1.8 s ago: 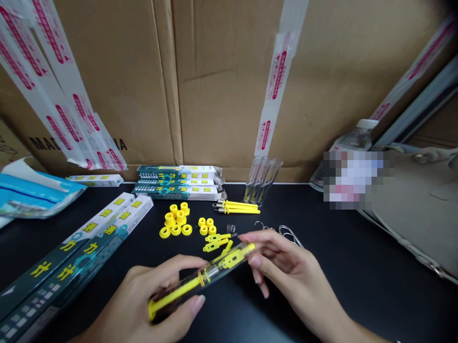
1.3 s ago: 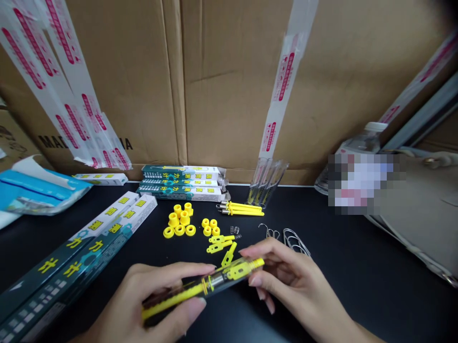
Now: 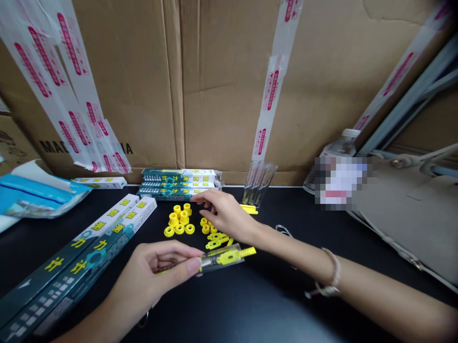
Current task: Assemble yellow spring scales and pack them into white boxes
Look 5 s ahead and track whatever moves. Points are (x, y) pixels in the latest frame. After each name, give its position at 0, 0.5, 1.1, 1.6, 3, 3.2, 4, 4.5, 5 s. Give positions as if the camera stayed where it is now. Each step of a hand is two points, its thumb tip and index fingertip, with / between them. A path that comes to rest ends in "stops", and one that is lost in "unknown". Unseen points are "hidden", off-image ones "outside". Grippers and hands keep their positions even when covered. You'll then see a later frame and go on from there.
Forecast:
large yellow flanged cap: (188, 209) (215, 197) (254, 244) (251, 242) (246, 252) (245, 253) (241, 255) stops
left hand: (204, 261)/(204, 259) (202, 254)/(201, 253) (205, 255)/(202, 252) (204, 257)/(202, 253) (204, 273)/(206, 264) (204, 273)/(204, 263) (200, 269)/(192, 271) (201, 268)/(195, 276) (202, 269)/(197, 276)
right hand: (205, 212)/(192, 203) (211, 202)/(212, 198) (247, 247)/(249, 240) (247, 249)/(244, 237) (243, 262)/(242, 249) (241, 263)/(241, 249) (244, 264)/(239, 250) (243, 263)/(238, 251) (242, 265)/(242, 258)

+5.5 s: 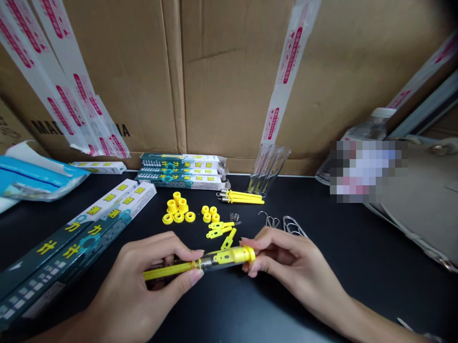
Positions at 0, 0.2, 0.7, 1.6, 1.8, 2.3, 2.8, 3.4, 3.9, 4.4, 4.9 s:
clear spring scale tube with yellow rod: (198, 265) (199, 271) (199, 257) (199, 265) (196, 269) (203, 260) (199, 252) (192, 246) (191, 247) (195, 250) (199, 253)
large yellow flanged cap: (245, 254) (240, 264) (242, 245) (240, 254) (238, 263) (246, 244) (242, 238) (232, 226) (232, 227) (235, 232) (236, 239)
small yellow nut: (213, 210) (213, 210) (213, 210) (213, 210) (213, 210) (213, 210) (213, 210) (212, 209) (233, 197) (247, 227) (247, 233)
left hand: (197, 265)/(196, 272) (199, 268)/(198, 276) (201, 260)/(200, 258) (200, 269)/(201, 270) (200, 268)/(197, 275) (209, 266)/(214, 250) (205, 253)/(208, 247) (197, 247)/(199, 239) (198, 248)/(197, 244) (199, 250)/(197, 249) (203, 256)/(204, 245)
right hand: (245, 262)/(249, 260) (241, 269)/(248, 274) (244, 255)/(240, 237) (241, 262)/(241, 251) (237, 273)/(249, 268) (247, 256)/(252, 249) (251, 254)/(250, 209) (220, 209)/(209, 207) (235, 205)/(231, 199) (247, 233)/(242, 221) (247, 233)/(241, 234)

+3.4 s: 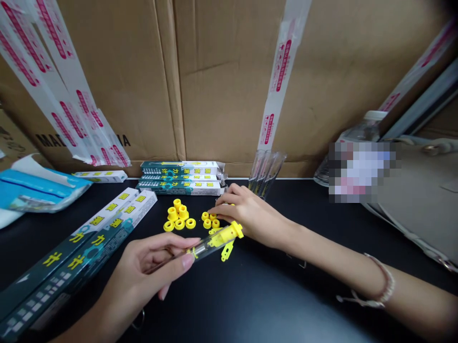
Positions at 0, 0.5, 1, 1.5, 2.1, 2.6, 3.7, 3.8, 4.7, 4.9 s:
clear spring scale tube with yellow rod: (193, 253) (193, 254) (197, 258) (200, 261) (194, 256) (194, 257) (201, 258) stops
large yellow flanged cap: (232, 232) (232, 233) (235, 239) (236, 246) (237, 243) stops
small yellow nut: (213, 215) (232, 204) (246, 234) (246, 240) (247, 240) (248, 236) stops
left hand: (198, 254)/(200, 246) (199, 256)/(198, 251) (200, 257)/(199, 256) (204, 263)/(205, 252) (169, 228)/(201, 245) (180, 239)/(191, 263) (205, 261)/(203, 257) (206, 261)/(203, 258) (204, 258)/(203, 255) (204, 257)/(204, 254)
right hand: (220, 215)/(209, 214) (234, 212)/(230, 206) (246, 240)/(241, 228) (246, 240)/(241, 240) (245, 238)/(242, 243) (248, 238)/(240, 231) (252, 241)/(246, 229) (252, 241)/(246, 232) (251, 242)/(246, 227) (251, 236)/(245, 235)

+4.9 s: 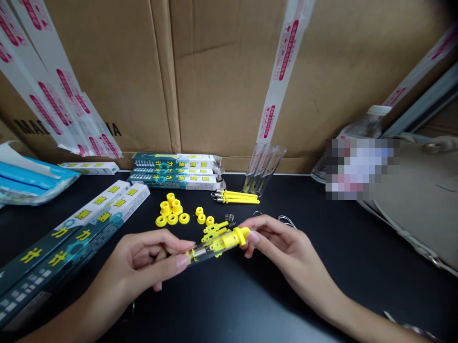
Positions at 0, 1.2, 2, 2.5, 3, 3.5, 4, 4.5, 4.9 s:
large yellow flanged cap: (233, 238) (232, 238) (231, 236) (235, 244) (231, 237) (235, 248) stops
small yellow nut: (245, 233) (244, 234) (242, 232) (247, 241) (242, 233) (247, 245) (244, 240) (244, 241) (245, 244)
right hand: (245, 232)/(239, 232) (245, 236)/(235, 226) (245, 237)/(237, 228) (247, 228)/(255, 257) (243, 234)/(236, 230) (247, 231)/(254, 263) (246, 234)/(242, 244) (246, 236)/(241, 249) (246, 243)/(240, 249)

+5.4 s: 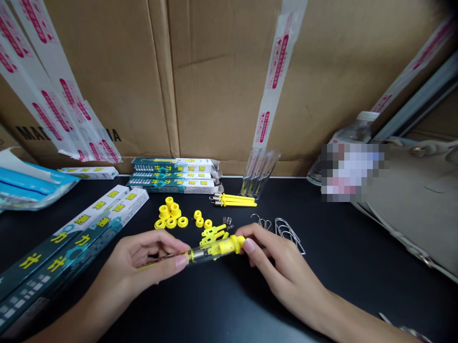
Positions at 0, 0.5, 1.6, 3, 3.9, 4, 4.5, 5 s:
left hand: (192, 254)/(189, 255) (192, 255)/(189, 256) (192, 256)/(188, 255) (186, 259)/(180, 263) stops
right hand: (243, 240)/(238, 251) (243, 242)/(243, 258) (237, 252)/(236, 241) (235, 251)/(229, 226) (234, 250)/(230, 219) (234, 250)/(229, 220) (235, 250)/(241, 241) (233, 256)/(248, 252)

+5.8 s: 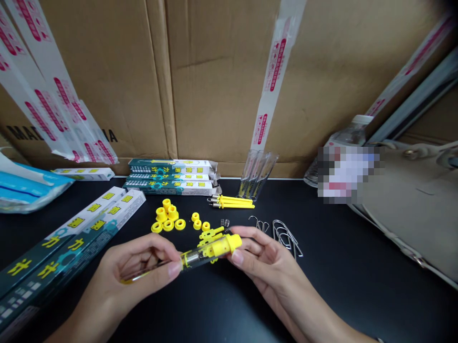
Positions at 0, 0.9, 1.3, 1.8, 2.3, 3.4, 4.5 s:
clear spring scale tube with yellow rod: (184, 260) (184, 260) (184, 262) (185, 263) (185, 264) (182, 272) (181, 273)
left hand: (187, 259)/(178, 266) (186, 258)/(176, 266) (185, 267)/(172, 268) (187, 274)/(166, 278) (187, 275)/(172, 284) (184, 274)/(177, 300) (177, 278)/(178, 307)
right hand: (231, 256)/(230, 233) (230, 254)/(226, 231) (231, 251)/(223, 231) (233, 249)/(224, 232) (233, 248)/(225, 231) (237, 251)/(230, 244) (234, 249)/(225, 237)

